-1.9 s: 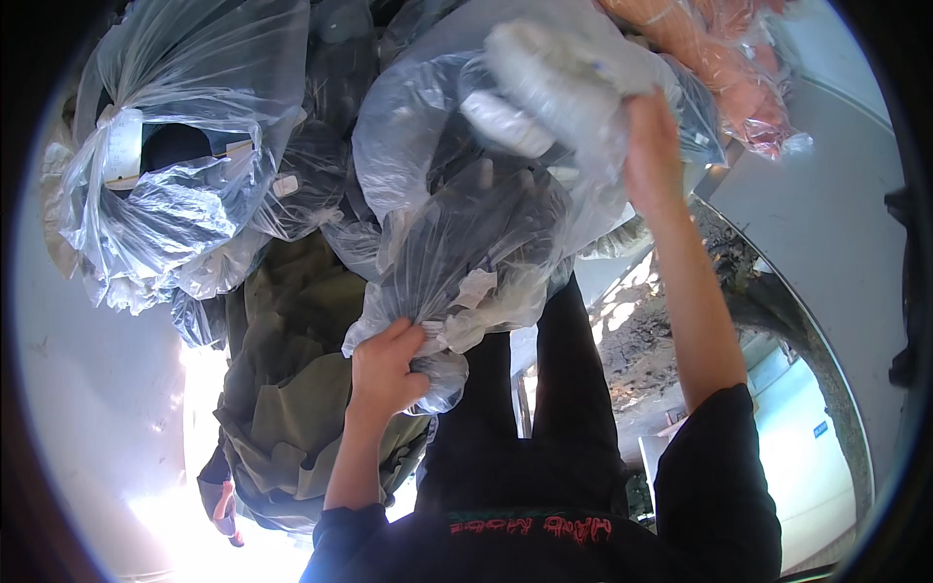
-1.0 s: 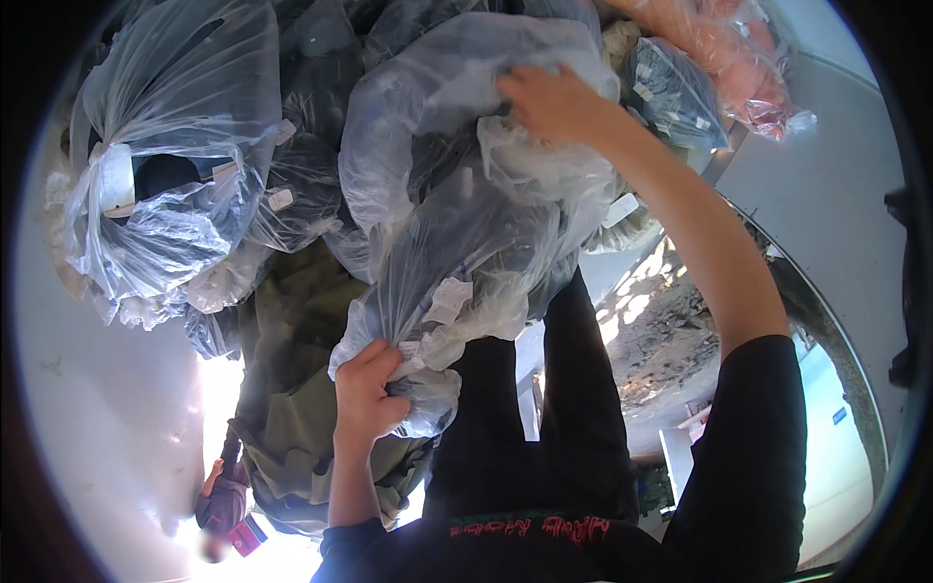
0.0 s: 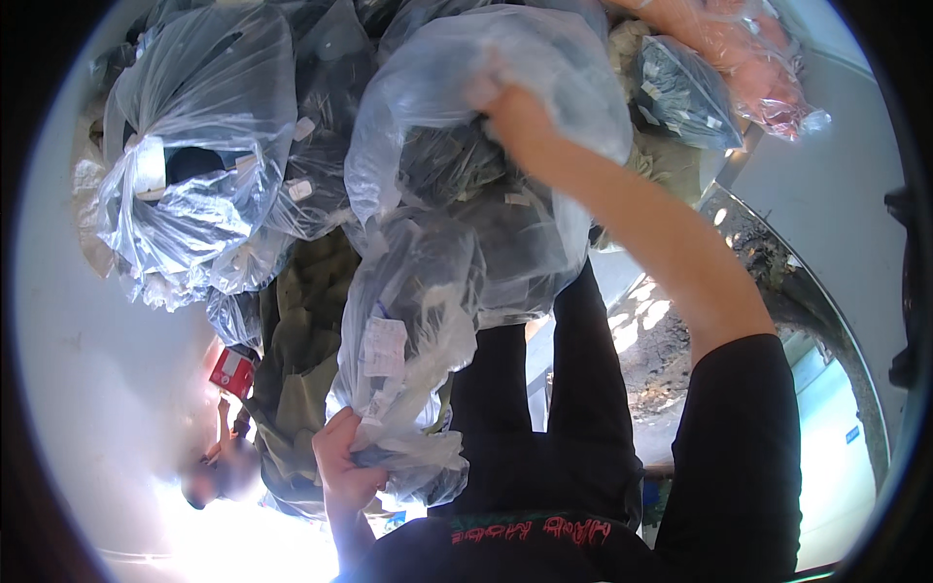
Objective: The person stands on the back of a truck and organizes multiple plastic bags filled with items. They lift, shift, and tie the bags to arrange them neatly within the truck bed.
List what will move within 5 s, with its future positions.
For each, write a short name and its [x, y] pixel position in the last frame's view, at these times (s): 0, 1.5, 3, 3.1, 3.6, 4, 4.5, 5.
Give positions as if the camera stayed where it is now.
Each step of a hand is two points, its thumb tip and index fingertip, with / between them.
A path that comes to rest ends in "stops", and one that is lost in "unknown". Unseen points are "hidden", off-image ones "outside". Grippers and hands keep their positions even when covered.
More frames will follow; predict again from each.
large translucent plastic sack: [481, 117] [508, 114] [519, 128] [518, 128] [509, 142] [524, 117] [535, 99] [477, 175]
small clear bag of grey items: [408, 335] [549, 206] [551, 189] [551, 189] [551, 189] hidden hidden hidden
left hand: [383, 475]/[374, 430] [435, 195]/[511, 204] [370, 189]/[326, 198] [348, 184]/[299, 202] [356, 138]/[329, 111] [417, 207]/[417, 182] [401, 154]/[389, 121] [318, 259]/[324, 244]
right hand: [500, 127]/[475, 120] [598, 234]/[610, 145] [647, 216]/[651, 210] [654, 214]/[658, 208] [691, 196]/[678, 201] [610, 256]/[609, 215] [630, 160]/[630, 126] [636, 64]/[635, 49]

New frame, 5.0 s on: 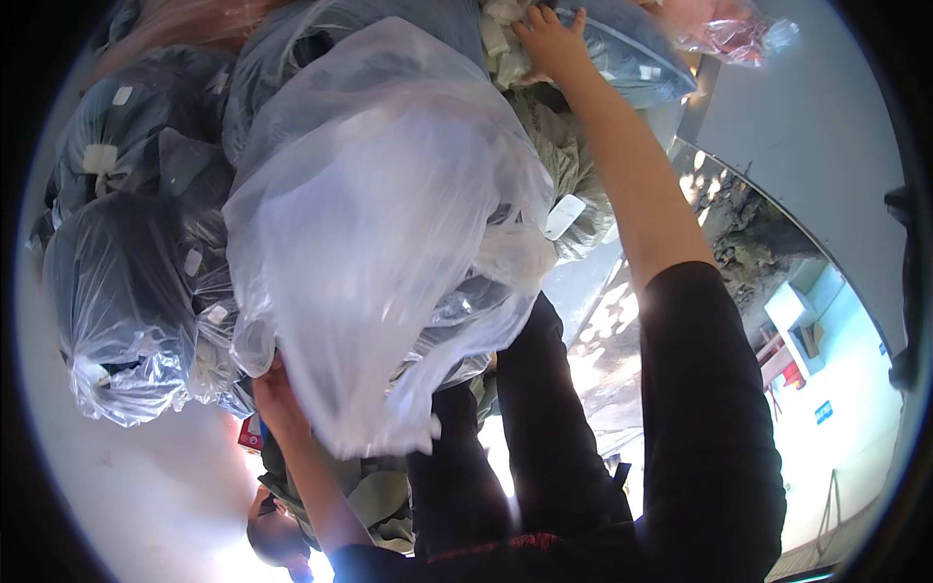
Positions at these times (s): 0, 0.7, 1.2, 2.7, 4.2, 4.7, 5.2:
large translucent plastic sack: [386, 226] [375, 214] [157, 462] [195, 375] [95, 440] [108, 403] [197, 340]
labelled clear bag of dark items: [630, 51] [807, 278] hidden [179, 361] [85, 422] [155, 295] [122, 318]
left hand: [254, 370]/[259, 350] [233, 350]/[249, 334] [206, 527]/[237, 494] [151, 415]/[164, 363] unknown
right hand: [522, 33]/[514, 15] [810, 312]/[844, 316] unknown

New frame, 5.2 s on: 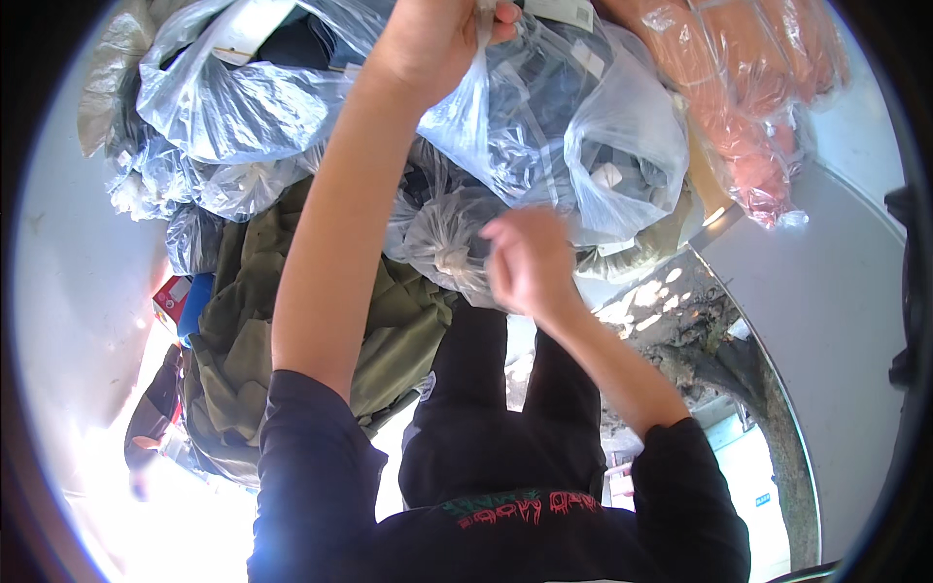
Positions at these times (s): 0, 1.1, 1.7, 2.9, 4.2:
large translucent plastic sack: [561, 131] [671, 130] [609, 116] [625, 103] [679, 133]
knotted clear bag of dark grey items: [459, 240] [602, 390] [496, 316] [599, 180] [571, 167]
left hand: outside [540, 529]/[566, 522] [387, 415]/[369, 386] [526, 275]/[549, 263] [559, 95]/[562, 85]
right hand: [492, 248]/[490, 225] [486, 570]/[534, 574] [577, 189]/[562, 180] [736, 159]/[703, 149] [738, 156]/[722, 138]

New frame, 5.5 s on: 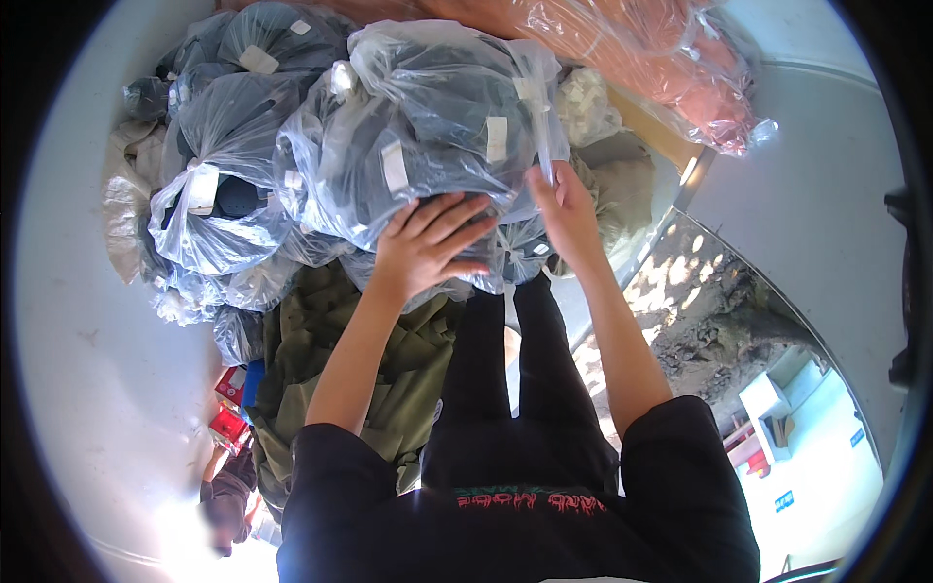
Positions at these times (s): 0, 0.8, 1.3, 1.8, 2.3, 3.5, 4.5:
large translucent plastic sack: [423, 146] [422, 162] [417, 166] [348, 262] [341, 302] [369, 251] [393, 231]
knotted clear bag of dark grey items: [430, 131] [313, 271] stops
small bag of cream items: [586, 106] [586, 106] [586, 106] [586, 106] [586, 106] [586, 106] [635, 140]
left hand: [486, 266]/[491, 218] [521, 228]/[527, 214] [335, 163]/[318, 170] [262, 372]/[285, 374] [290, 427]/[306, 431] [412, 246]/[406, 236] [436, 264]/[399, 255]
right hand: [514, 183]/[536, 183] [524, 233]/[516, 246] [502, 178]/[522, 180] [507, 262]/[540, 297] [359, 334]/[384, 352] [378, 266]/[384, 263] [636, 169]/[666, 156]

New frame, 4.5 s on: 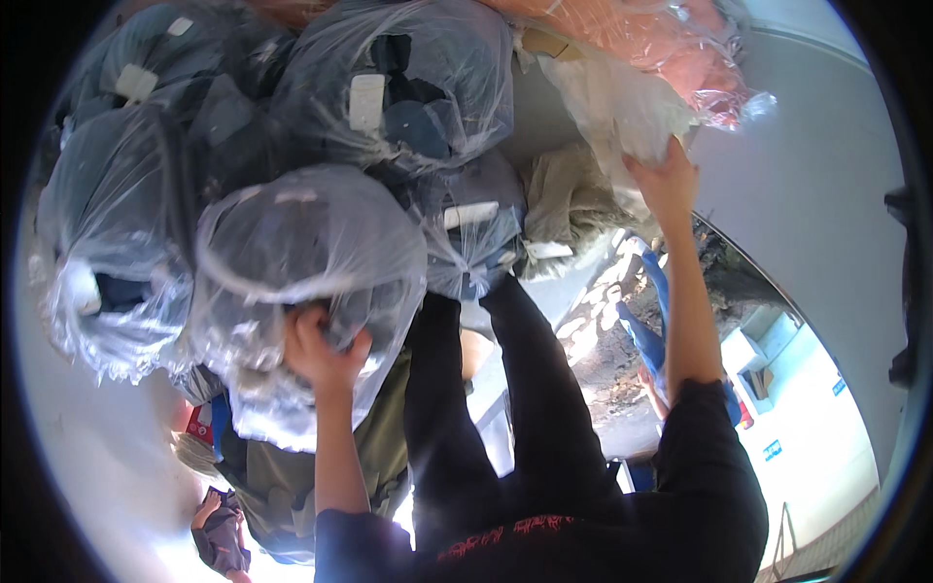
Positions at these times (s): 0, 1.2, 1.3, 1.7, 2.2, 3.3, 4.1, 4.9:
large translucent plastic sack: [309, 284] [243, 360] [232, 361] [226, 381] [228, 385] [296, 316] [260, 366] [235, 390]
small bag of cream items: [620, 117] [262, 435] [256, 434] [236, 412] [255, 423] [274, 437] [288, 392] [240, 426]
left hand: [372, 322]/[324, 312] [285, 474]/[276, 471] [288, 471]/[276, 477] [259, 456]/[254, 458] [260, 450]/[254, 460] [286, 382]/[282, 351] [241, 403]/[246, 402] [239, 440]/[242, 435]
right hand: [627, 157]/[662, 138] [320, 440]/[294, 431] [298, 434]/[278, 430] [252, 387]/[219, 378] [289, 427]/[289, 433] [261, 408]/[247, 372] [242, 354]/[256, 328] [244, 403]/[228, 399]

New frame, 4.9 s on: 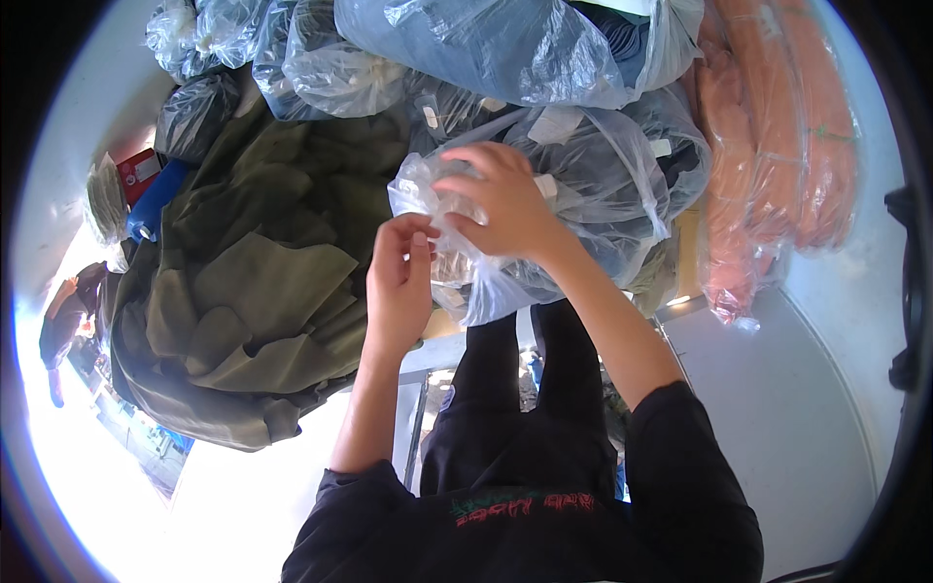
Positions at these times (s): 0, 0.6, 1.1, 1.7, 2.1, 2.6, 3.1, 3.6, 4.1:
large translucent plastic sack: [554, 211] [557, 215] [512, 203] [540, 209] [528, 199] [545, 198] [536, 201] [531, 200] [526, 204]
small bag of cream items: [452, 226] [471, 177] stops
left hand: [417, 235]/[423, 233] [468, 281]/[490, 304] [502, 222]/[484, 192] [420, 193]/[451, 192] [373, 132]/[389, 136] [453, 196]/[476, 206] [500, 231]/[518, 255] [506, 199]/[525, 223] [506, 249]/[490, 254]
right hand: [462, 210]/[449, 190] [618, 228]/[621, 246] [500, 221]/[506, 219] [437, 255]/[441, 247] [425, 269]/[435, 286] [534, 234]/[541, 229] [624, 220]/[619, 219] [559, 243]/[534, 223] [576, 252]/[580, 251]

